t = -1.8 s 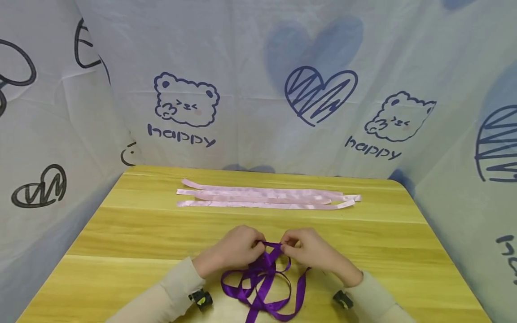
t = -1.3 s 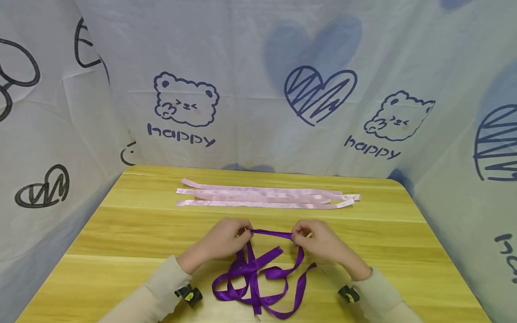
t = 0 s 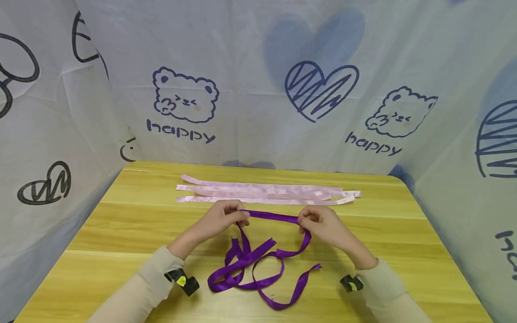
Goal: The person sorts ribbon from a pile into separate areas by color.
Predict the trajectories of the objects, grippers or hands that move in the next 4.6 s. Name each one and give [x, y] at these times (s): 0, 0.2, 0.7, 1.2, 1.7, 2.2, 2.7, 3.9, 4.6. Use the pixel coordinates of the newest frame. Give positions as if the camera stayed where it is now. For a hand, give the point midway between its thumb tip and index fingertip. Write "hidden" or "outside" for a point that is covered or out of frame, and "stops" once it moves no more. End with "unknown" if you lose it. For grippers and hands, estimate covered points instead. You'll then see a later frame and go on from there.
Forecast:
purple satin ribbon: [271, 216] [270, 214] [266, 214] [263, 216] [263, 220] [263, 226] stops
left hand: [245, 216] [237, 210] [215, 210] [198, 213] [194, 217] [190, 219] [191, 222] [245, 227] [252, 248]
right hand: [295, 219] [299, 217] [310, 213] [322, 214] [326, 221] [329, 225] [330, 225] [268, 226] [254, 245]

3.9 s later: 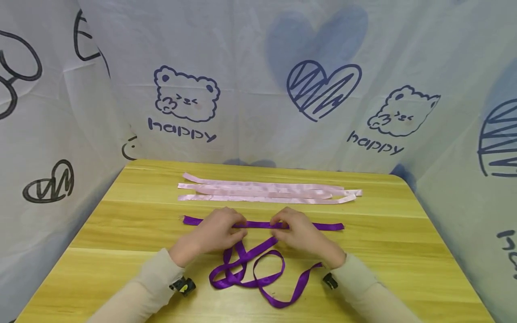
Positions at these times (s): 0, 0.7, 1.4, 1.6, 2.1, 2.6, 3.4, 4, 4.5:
short purple satin ribbon: [216, 274] [216, 274] [241, 268] [243, 264] [253, 240] [257, 236] [260, 230] [262, 225] [262, 225]
left hand: [246, 226] [253, 246] [251, 253] [250, 250] [252, 242] [247, 240] [230, 230] [214, 221] [208, 223]
right hand: [269, 225] [255, 244] [260, 248] [256, 245] [257, 240] [265, 235] [291, 230] [305, 229] [314, 228]

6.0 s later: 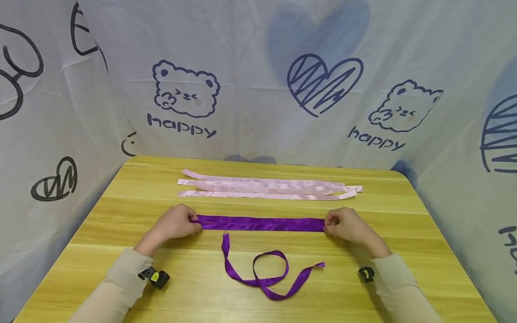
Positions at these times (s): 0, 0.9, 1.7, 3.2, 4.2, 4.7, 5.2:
long purple satin ribbon: [275, 253] [275, 253] [268, 254] [261, 235] [258, 225] [259, 225] [259, 231]
left hand: [200, 226] [219, 210] [262, 244] [228, 229] [194, 219] [183, 219] [171, 225]
right hand: [320, 225] [303, 224] [267, 249] [287, 236] [319, 228] [333, 226] [341, 232]

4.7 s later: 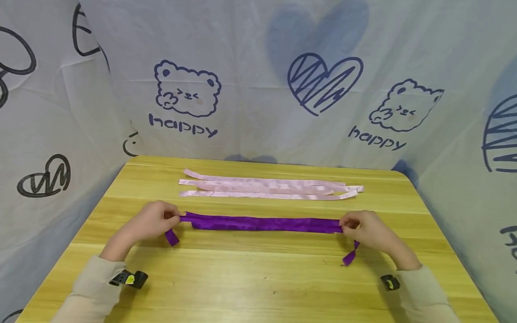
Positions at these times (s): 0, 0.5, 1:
long purple satin ribbon: [260, 224] [260, 230] [262, 235]
left hand: [184, 218] [172, 224] [171, 226]
right hand: [334, 225] [342, 231] [348, 235]

